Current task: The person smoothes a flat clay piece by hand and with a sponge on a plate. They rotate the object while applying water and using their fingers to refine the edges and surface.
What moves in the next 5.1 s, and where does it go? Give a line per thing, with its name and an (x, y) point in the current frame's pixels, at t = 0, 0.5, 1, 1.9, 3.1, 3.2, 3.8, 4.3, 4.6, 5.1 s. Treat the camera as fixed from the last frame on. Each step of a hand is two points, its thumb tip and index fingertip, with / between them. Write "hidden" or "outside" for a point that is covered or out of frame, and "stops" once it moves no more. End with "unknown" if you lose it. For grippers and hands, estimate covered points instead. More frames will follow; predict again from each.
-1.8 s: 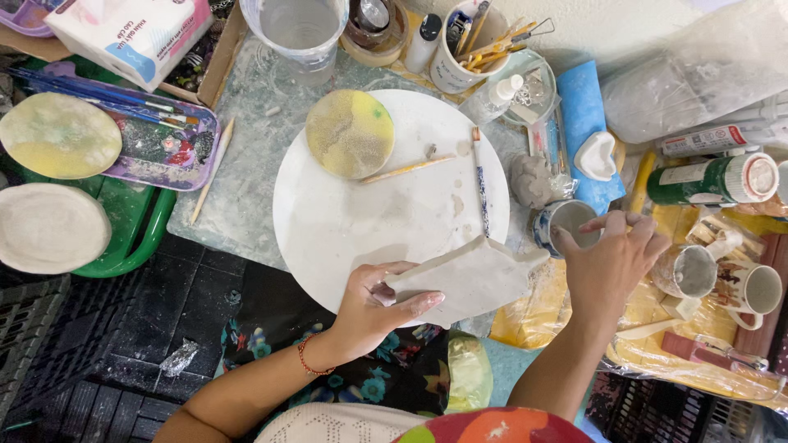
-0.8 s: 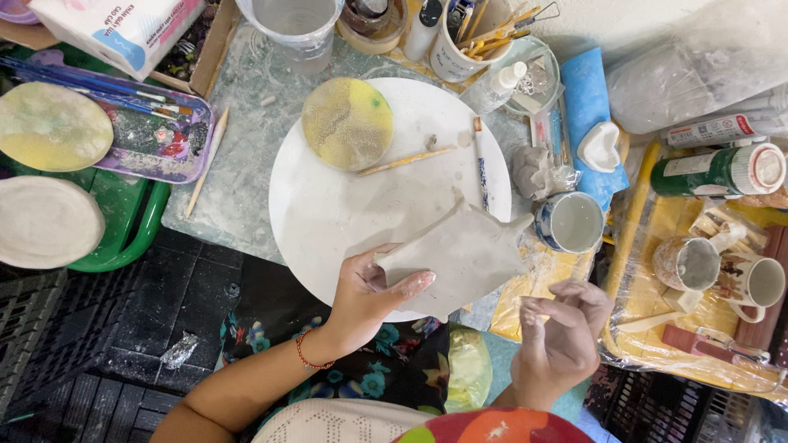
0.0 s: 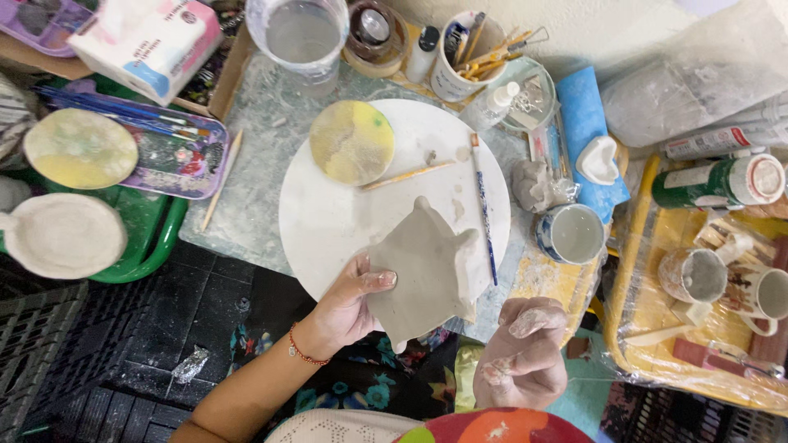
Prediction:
flat gray clay piece: (419, 273) (408, 278) (438, 307) (448, 296) stops
left hand: (389, 279)/(413, 258) (381, 281)/(410, 258) (410, 318)/(414, 290) (436, 333)/(437, 310) (437, 340)/(450, 318) (439, 341)/(449, 319) (441, 337)/(447, 314) stops
right hand: (487, 367)/(502, 369) (487, 374)/(509, 349) (516, 383)/(529, 315) (453, 349)/(563, 250) (462, 343)/(527, 248) (463, 343)/(525, 249) (467, 335)/(529, 257) (478, 328)/(527, 257) (496, 331)/(531, 251) (458, 330)/(533, 255)

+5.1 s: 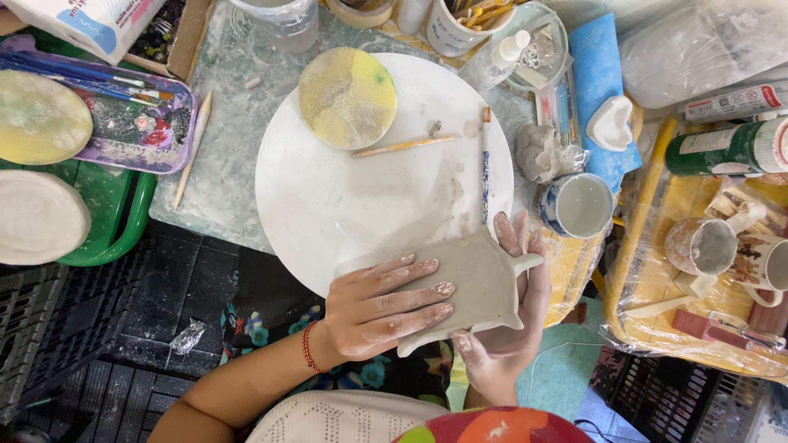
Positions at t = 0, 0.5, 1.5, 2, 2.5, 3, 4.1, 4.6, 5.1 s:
right hand: (456, 327)/(540, 239) (480, 323)/(543, 243) (507, 336)/(580, 283) (476, 330)/(620, 320) (428, 322)/(595, 309) (433, 314)/(603, 313) (454, 337)/(607, 317) (418, 326)/(568, 285) (430, 312)/(594, 305)

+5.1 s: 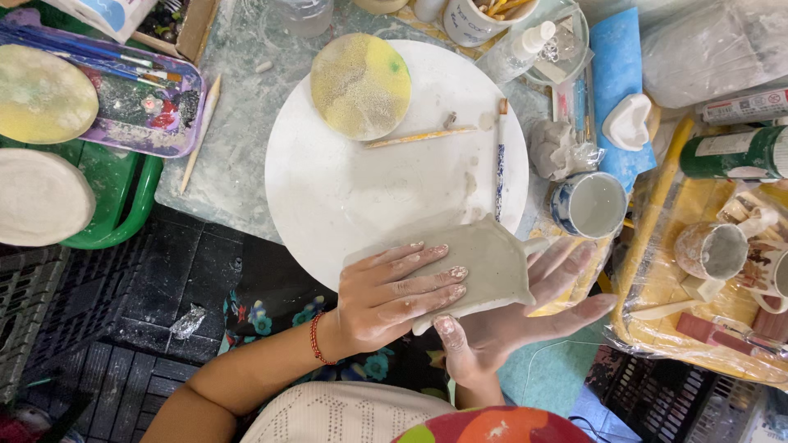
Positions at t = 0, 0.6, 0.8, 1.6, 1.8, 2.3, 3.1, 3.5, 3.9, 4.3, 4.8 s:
right hand: (444, 309)/(611, 307) (482, 294)/(650, 324) (492, 287)/(661, 323) (483, 309)/(610, 293) (476, 307)/(600, 297) (474, 312)/(597, 296) (481, 330)/(631, 303) (579, 274)/(673, 288) (577, 222)/(588, 220) (580, 212)/(591, 207) (581, 280)/(585, 292)

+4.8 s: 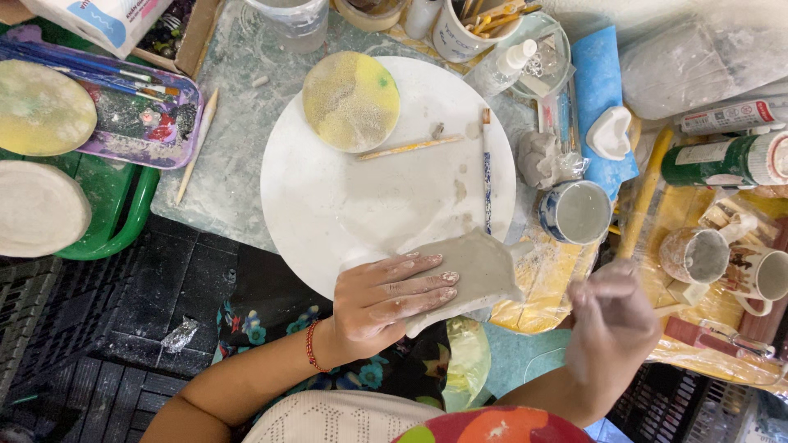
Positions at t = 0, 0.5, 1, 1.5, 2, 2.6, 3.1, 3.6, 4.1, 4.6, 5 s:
right hand: (572, 281)/(577, 293) (431, 322)/(599, 313) (444, 308)/(599, 288) (466, 308)/(622, 296) (439, 334)/(588, 300) (450, 311)/(609, 330) (522, 284)/(676, 329) (488, 293)/(631, 302) (445, 310)/(605, 291) (469, 298)/(621, 318) (469, 303)/(622, 311)

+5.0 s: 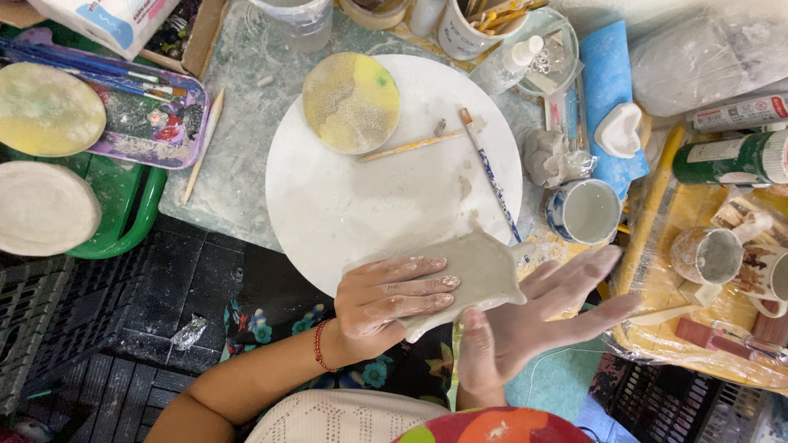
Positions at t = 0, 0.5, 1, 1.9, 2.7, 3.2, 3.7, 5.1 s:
right hand: (467, 302)/(624, 310) (457, 306)/(624, 315) (485, 299)/(639, 316) (464, 302)/(629, 310) (464, 313)/(610, 296) (459, 314)/(593, 280) (443, 318)/(608, 329) (533, 287)/(667, 307)

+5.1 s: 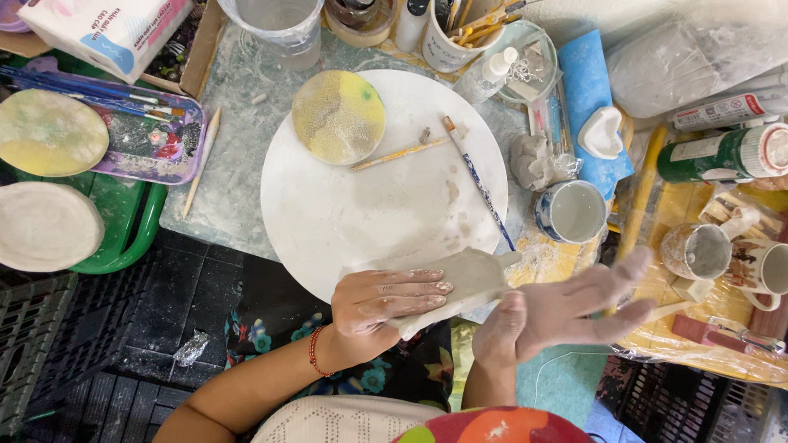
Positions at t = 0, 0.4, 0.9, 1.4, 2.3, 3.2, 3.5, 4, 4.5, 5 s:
flat gray clay piece: (449, 287) (454, 307) (473, 333) (455, 341) (449, 306) (452, 292) (452, 290) (451, 280) (450, 275) (455, 281)
left hand: (429, 314)/(436, 299) (420, 316)/(424, 301) (422, 327)/(430, 300) (426, 339)/(442, 318) (441, 331)/(449, 296) (444, 309)/(443, 290) (445, 310)/(442, 298) (436, 293)/(441, 278) (431, 278)/(439, 273) (434, 292)/(438, 290)
right hand: (520, 288)/(647, 304) (470, 313)/(510, 253) (484, 363)/(504, 330) (461, 364)/(470, 335) (460, 313)/(467, 287) (456, 273)/(487, 270) (576, 249)/(578, 242) (595, 218)/(578, 216) (570, 227)/(577, 227) (442, 302)/(468, 261)

